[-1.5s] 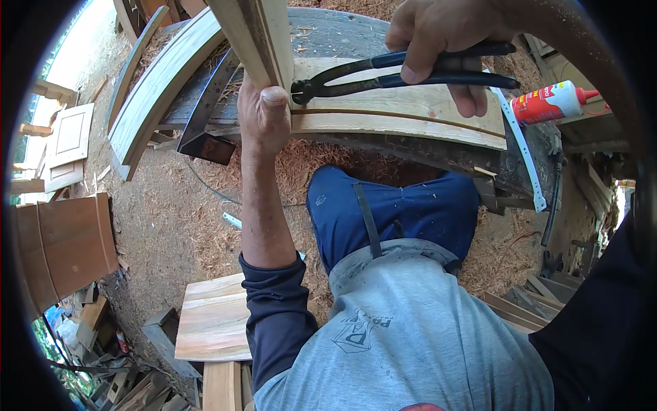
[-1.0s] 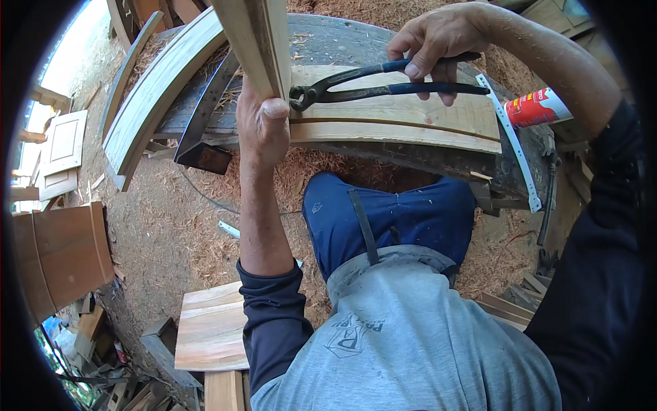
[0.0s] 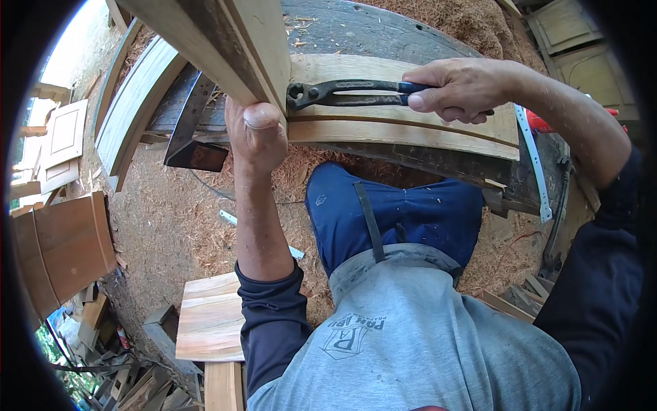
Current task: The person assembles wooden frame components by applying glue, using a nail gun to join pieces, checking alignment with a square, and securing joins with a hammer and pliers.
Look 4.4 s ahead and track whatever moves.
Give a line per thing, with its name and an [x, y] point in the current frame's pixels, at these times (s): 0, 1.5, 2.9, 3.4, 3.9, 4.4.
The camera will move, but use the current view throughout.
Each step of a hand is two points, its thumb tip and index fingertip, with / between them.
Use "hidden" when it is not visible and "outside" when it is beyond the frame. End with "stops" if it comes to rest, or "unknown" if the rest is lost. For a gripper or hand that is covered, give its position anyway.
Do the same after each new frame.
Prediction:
blue-handled pincer pliers: [378, 92] [423, 112] [450, 92] stops
grooved wooden board with pencil marks: [234, 43] [230, 37] [218, 6] outside outside outside
left hand: [260, 111]/[276, 71] [225, 110]/[251, 41] [249, 106]/[275, 41] [265, 109]/[284, 47] [273, 110]/[286, 42] [284, 98]/[265, 23]
right hand: [411, 107]/[419, 107] [449, 154]/[446, 143] [297, 99]/[300, 83] [301, 109]/[299, 95] [303, 94]/[303, 81] [301, 95]/[302, 88]

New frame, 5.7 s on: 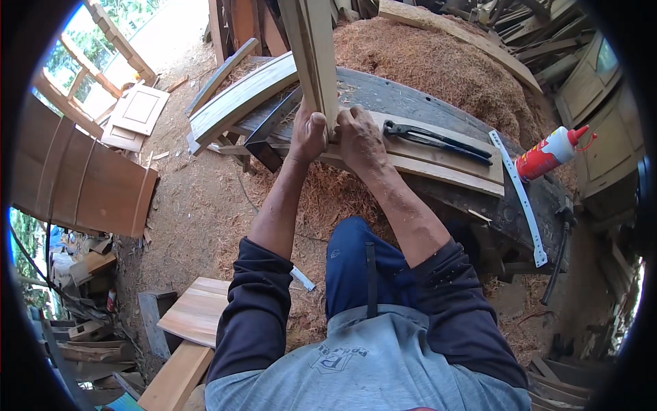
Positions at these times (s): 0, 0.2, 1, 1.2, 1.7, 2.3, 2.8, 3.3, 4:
grooved wooden board with pencil marks: [313, 46] [312, 53] [311, 64] [317, 65] [310, 75] [309, 73] [313, 80] [302, 63] [283, 80]
left hand: [316, 114]/[330, 91] [314, 114]/[330, 88] [313, 116]/[327, 89] [318, 116]/[330, 89] [308, 116]/[329, 90] [301, 112]/[327, 85] [309, 122]/[331, 85] [318, 122]/[333, 86] [306, 135]/[314, 81]
right hand: [338, 128]/[341, 120] [339, 122]/[342, 120] [333, 133]/[337, 131] [339, 131]/[340, 126] [337, 129]/[338, 129] [331, 133]/[337, 128] [335, 130]/[339, 125] [340, 132]/[334, 128] [365, 124]/[357, 114]

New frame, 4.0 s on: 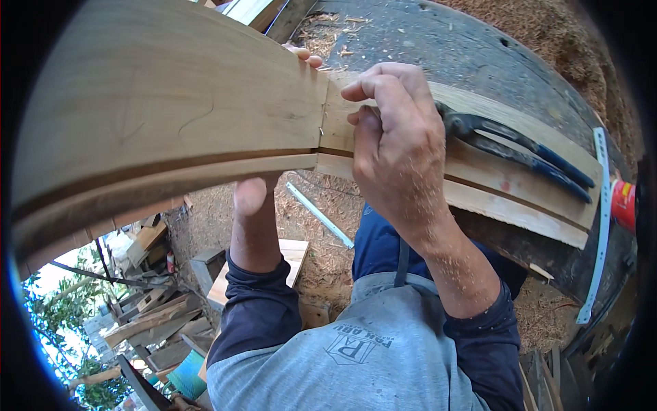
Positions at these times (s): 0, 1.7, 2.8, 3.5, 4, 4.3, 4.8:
grooved wooden board with pencil marks: [174, 113] hidden [182, 87] [181, 88] [177, 86] [180, 86] [182, 79]
right hand: [379, 109]/[358, 95] [326, 136]/[334, 129] [329, 136]/[334, 130] [332, 122]/[336, 114] [331, 128]/[335, 122] [337, 117]/[337, 102] [328, 140]/[335, 133]

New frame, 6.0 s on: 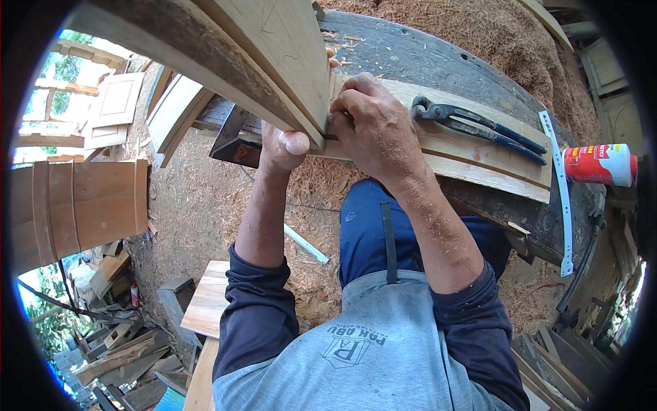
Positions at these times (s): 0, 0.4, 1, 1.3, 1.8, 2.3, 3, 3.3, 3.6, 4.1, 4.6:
grooved wooden board with pencil marks: [251, 57] [253, 60] outside outside outside [237, 2] [234, 0] outside outside outside outside
left hand: [296, 151]/[311, 48] [299, 152]/[314, 50] [300, 153]/[319, 74] [303, 150]/[319, 70] [300, 147]/[317, 72] [307, 146]/[314, 73] [301, 144]/[307, 67] [303, 144]/[313, 71] [300, 141]/[307, 71] [327, 132]/[312, 47] [336, 136]/[312, 39]
right hand: [338, 111]/[344, 108] [354, 139]/[361, 128] [334, 100]/[328, 88] [329, 113]/[329, 100] [330, 116]/[334, 92] [344, 94]/[336, 85] [327, 110]/[331, 106] [332, 106]/[335, 92] [343, 96]/[339, 87] [347, 94]/[344, 89] [334, 91]/[326, 78]

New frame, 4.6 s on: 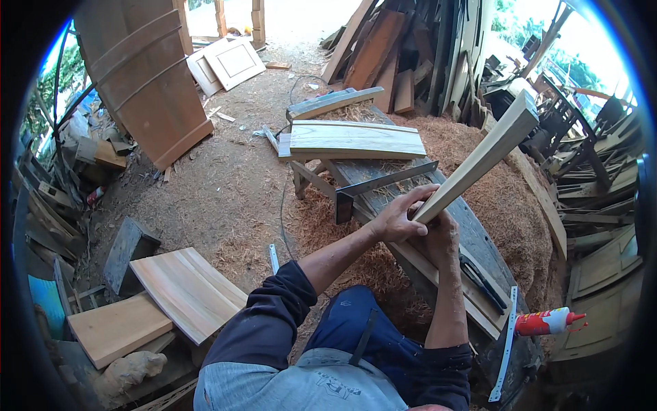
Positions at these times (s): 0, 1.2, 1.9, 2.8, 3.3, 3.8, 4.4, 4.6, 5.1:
grooved wooden board with pencil marks: [480, 159] [467, 151] [448, 139] [438, 140] [440, 140] [442, 137] [445, 144] [437, 140] [438, 148]
left hand: [427, 237]/[436, 184] [424, 236]/[433, 189] [417, 231]/[426, 196] [411, 226]/[424, 195] [411, 228]/[423, 197] [415, 227]/[426, 196] [417, 225]/[430, 196] [416, 221]/[427, 193] [411, 221]/[426, 196]
right hand: [422, 217]/[423, 207] [426, 221]/[429, 212] [420, 220]/[419, 211] [404, 229]/[409, 221] [422, 218]/[420, 210] [417, 218]/[419, 218] [410, 223]/[413, 214] [416, 222]/[418, 215] [424, 218]/[423, 210]

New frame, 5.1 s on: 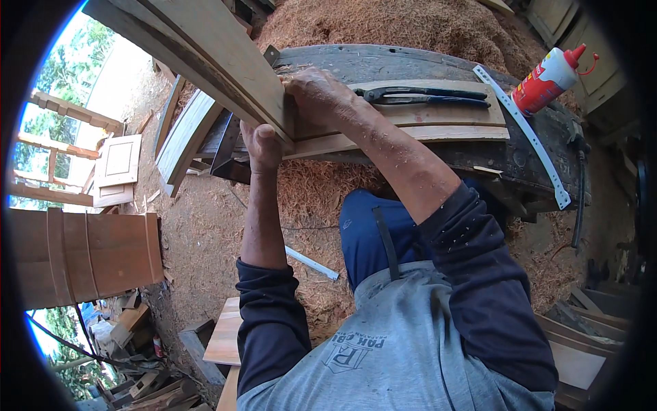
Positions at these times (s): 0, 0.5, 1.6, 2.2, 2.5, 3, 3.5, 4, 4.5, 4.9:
grooved wooden board with pencil marks: [214, 57] [212, 61] [237, 81] [228, 73] [230, 77] [243, 92] [227, 89] [232, 85] [229, 89] [216, 73]
left hand: [259, 133]/[272, 90] [255, 133]/[274, 88] [262, 130]/[268, 87] [259, 129]/[268, 85] [258, 131]/[272, 89] [258, 131]/[268, 89] [226, 115]/[242, 100] [233, 118]/[249, 100] [229, 120]/[245, 110] [235, 121]/[252, 105]
right hand: [300, 103]/[293, 98] [297, 99]/[295, 96] [305, 102]/[292, 97] [293, 115]/[295, 112] [297, 102]/[290, 96] [294, 105]/[292, 95] [283, 108]/[280, 98] [290, 108]/[284, 93] [290, 97]/[283, 88] [285, 113]/[282, 93]

